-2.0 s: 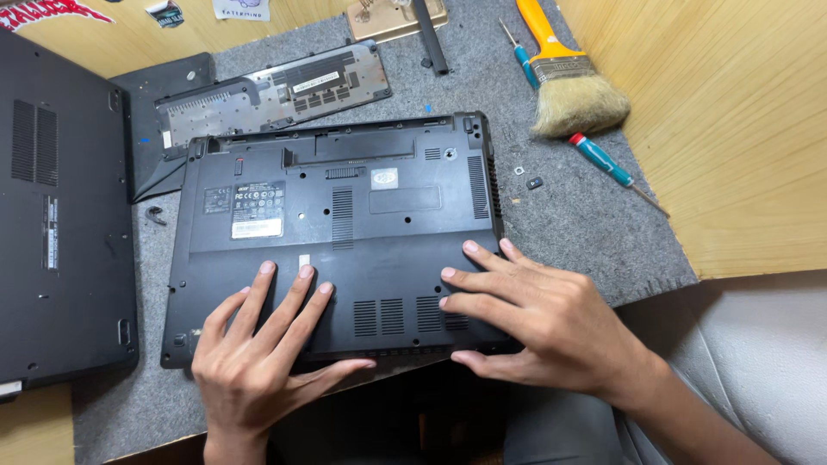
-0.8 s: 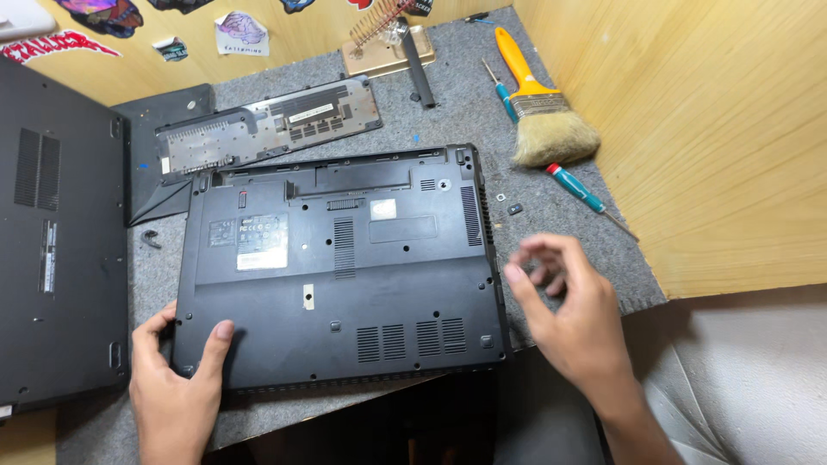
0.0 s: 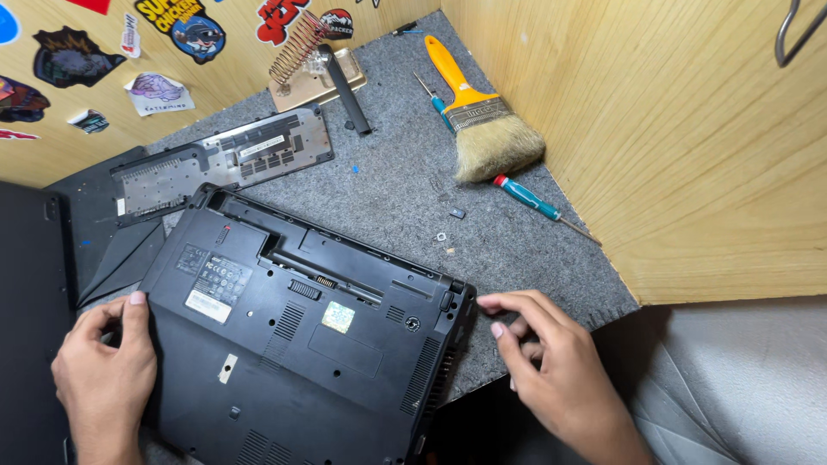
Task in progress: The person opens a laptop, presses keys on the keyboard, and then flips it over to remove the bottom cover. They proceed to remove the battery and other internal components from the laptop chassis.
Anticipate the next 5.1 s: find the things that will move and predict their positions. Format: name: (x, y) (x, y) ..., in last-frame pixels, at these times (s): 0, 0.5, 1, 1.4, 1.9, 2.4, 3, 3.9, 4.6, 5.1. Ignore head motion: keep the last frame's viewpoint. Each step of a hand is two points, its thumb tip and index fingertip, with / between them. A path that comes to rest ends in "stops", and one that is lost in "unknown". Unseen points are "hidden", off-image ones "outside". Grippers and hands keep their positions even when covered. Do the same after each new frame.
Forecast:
black Acer laptop: (295, 338) (279, 327) (273, 349) (288, 344) (279, 360) (264, 362) (255, 364) (242, 360) (232, 354) (228, 355)
left hand: (135, 304)/(141, 318) (84, 309)/(96, 304) (105, 293)/(118, 290) (128, 290)/(139, 293) (196, 317)/(194, 279) (428, 434)/(446, 362) (468, 449)/(464, 383) (421, 393)/(445, 365) (398, 388)/(488, 386) (422, 436)/(464, 415)
right hand: (500, 336)/(480, 315) (497, 344)/(445, 319) (503, 431)/(457, 371) (506, 405)/(471, 377) (468, 407)/(459, 387) (463, 401)/(467, 384) (456, 390)/(445, 365) outside/(442, 346) (401, 426)/(444, 368) (445, 458)/(456, 427)

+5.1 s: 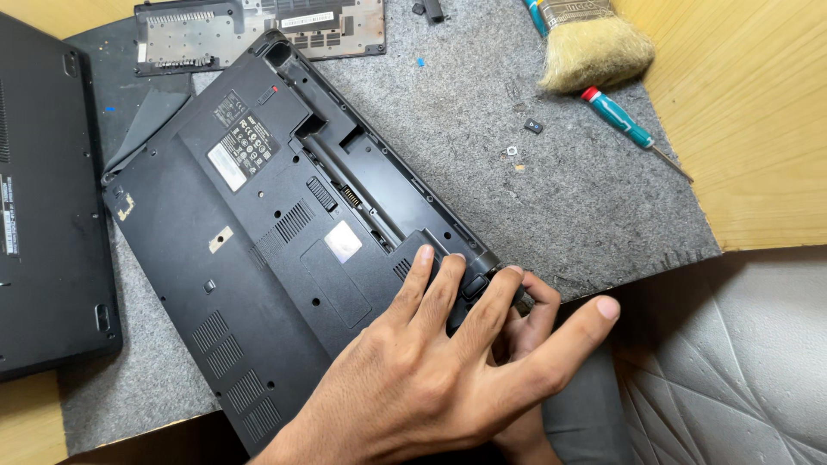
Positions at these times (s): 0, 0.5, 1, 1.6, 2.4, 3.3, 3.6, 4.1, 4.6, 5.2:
black Acer laptop: (291, 239) (296, 256) (287, 262) (280, 287) (274, 311) (301, 293) (319, 274) (320, 287) (323, 293) (327, 291)
left hand: (539, 335)/(607, 315) (530, 409)/(566, 403) (491, 397)/(538, 415) (501, 389)/(521, 369) outside outside (497, 444)/outside outside outside outside
right hand: (489, 380)/(500, 354) (484, 302)/(478, 265) (448, 290)/(431, 238) (433, 265)/(414, 229) (398, 245)/(389, 230) (432, 244)/(410, 195) (507, 315)/(497, 298) (498, 315)/(487, 276) (490, 239)/(472, 211) (476, 262)/(498, 272)

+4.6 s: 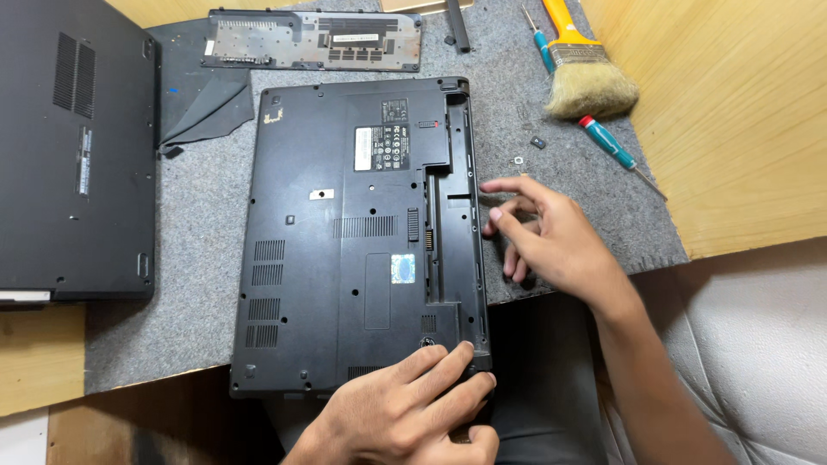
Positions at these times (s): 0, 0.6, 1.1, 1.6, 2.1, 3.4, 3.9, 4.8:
black Acer laptop: (362, 235) (361, 239) (357, 240) (353, 232) (379, 241) (368, 237) (371, 232) (358, 240)
left hand: (471, 396)/(471, 440) (453, 448)/(454, 454) (357, 432)/(353, 422) (359, 414)/(335, 401) (403, 372)/(408, 355) (369, 366)/(402, 359) (370, 363)/(402, 359) (408, 345)/(441, 358)
right hand: (496, 220)/(482, 198) (484, 236)/(501, 247) (460, 300)/(475, 266) (421, 333)/(434, 314) (372, 393)/(386, 361) (407, 348)/(390, 340) (422, 344)/(396, 331) (419, 350)/(405, 331)

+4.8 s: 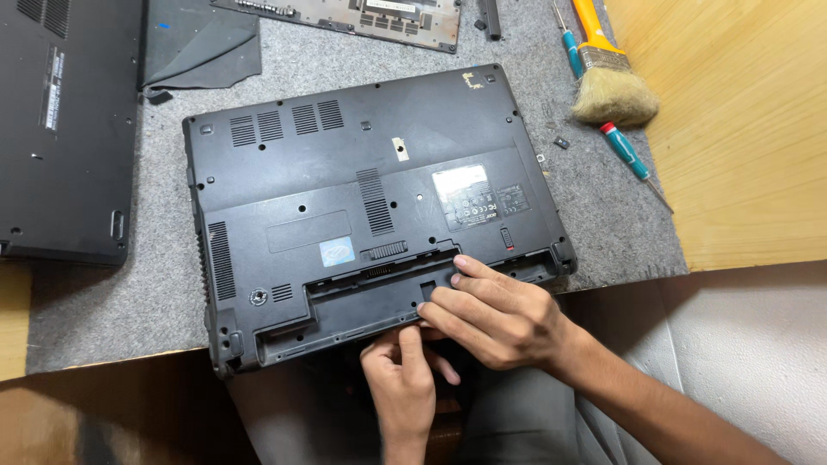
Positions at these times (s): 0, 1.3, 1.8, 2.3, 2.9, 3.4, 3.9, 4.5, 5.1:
left hand: (413, 330)/(444, 346) (409, 326)/(441, 324) (408, 329)/(441, 321) (409, 325)/(441, 323) (533, 271)/(557, 217) (542, 292)/(572, 222) (531, 286)/(586, 236) (559, 307)/(586, 303) (532, 347)/(554, 352)
right hand: (445, 333)/(425, 313) (508, 302)/(535, 276) (547, 280)/(552, 264) (548, 282)/(552, 266) (546, 283)/(548, 269) (548, 287)/(546, 275) (576, 267)/(597, 219) (544, 176)/(527, 144) (512, 163)/(508, 159)

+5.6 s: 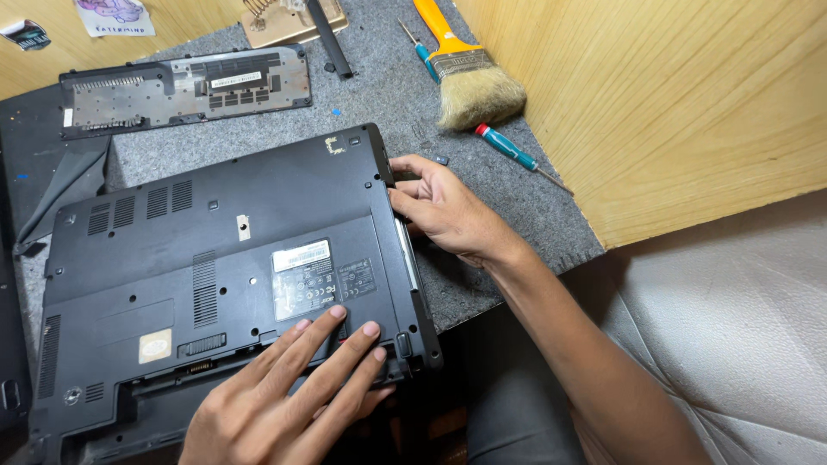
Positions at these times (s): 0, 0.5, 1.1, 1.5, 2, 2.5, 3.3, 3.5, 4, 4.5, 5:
black Acer laptop: (226, 291) (225, 286) (230, 287) (238, 254) (241, 243) (235, 243) (239, 239) (235, 233) (232, 238) (236, 238) (239, 249)
left hand: (393, 393)/(381, 360) (404, 366)/(389, 353) (376, 410)/(363, 401) (272, 424)/(266, 403) (408, 352)/(379, 278) (406, 314)/(389, 256) (388, 345)/(398, 322) (382, 350)/(396, 324) (387, 343)/(393, 323) (392, 313)/(398, 313) (437, 276)/(409, 251)
right hand: (381, 199)/(373, 186) (408, 202)/(383, 193) (366, 183)/(401, 169) (397, 229)/(458, 225) (415, 218)/(427, 236) (442, 274)/(429, 234) (437, 282)/(438, 181) (447, 261)/(420, 220) (441, 272)/(427, 224) (448, 247)/(446, 225) (452, 264)/(442, 234)

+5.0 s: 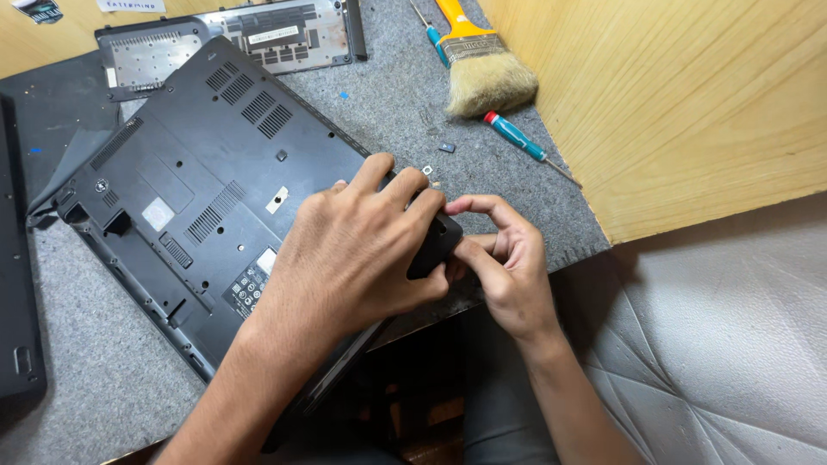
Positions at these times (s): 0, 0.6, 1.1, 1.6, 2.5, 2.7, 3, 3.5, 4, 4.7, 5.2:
black Acer laptop: (246, 226) (223, 228) (206, 230) (203, 241) (238, 252) (229, 245) (232, 243) (243, 254) (248, 257) (233, 265) (277, 241)
left hand: (441, 262)/(413, 235) (440, 276)/(421, 233) (436, 272)/(421, 244) (437, 281)/(419, 259) (295, 78)/(267, 111) (275, 69)/(248, 106) (279, 63)/(261, 100) (304, 84)/(279, 118) (313, 93)/(292, 123) (171, 332)/(92, 309) (265, 338)/(207, 310)
right hand: (457, 250)/(448, 220) (425, 232)/(416, 243) (366, 196)/(338, 179) (284, 125)/(277, 150) (306, 147)/(297, 144) (295, 141)/(277, 144) (275, 108)/(289, 138) (287, 119)/(295, 137) (310, 128)/(324, 144) (255, 166)/(262, 111) (307, 184)/(288, 87)

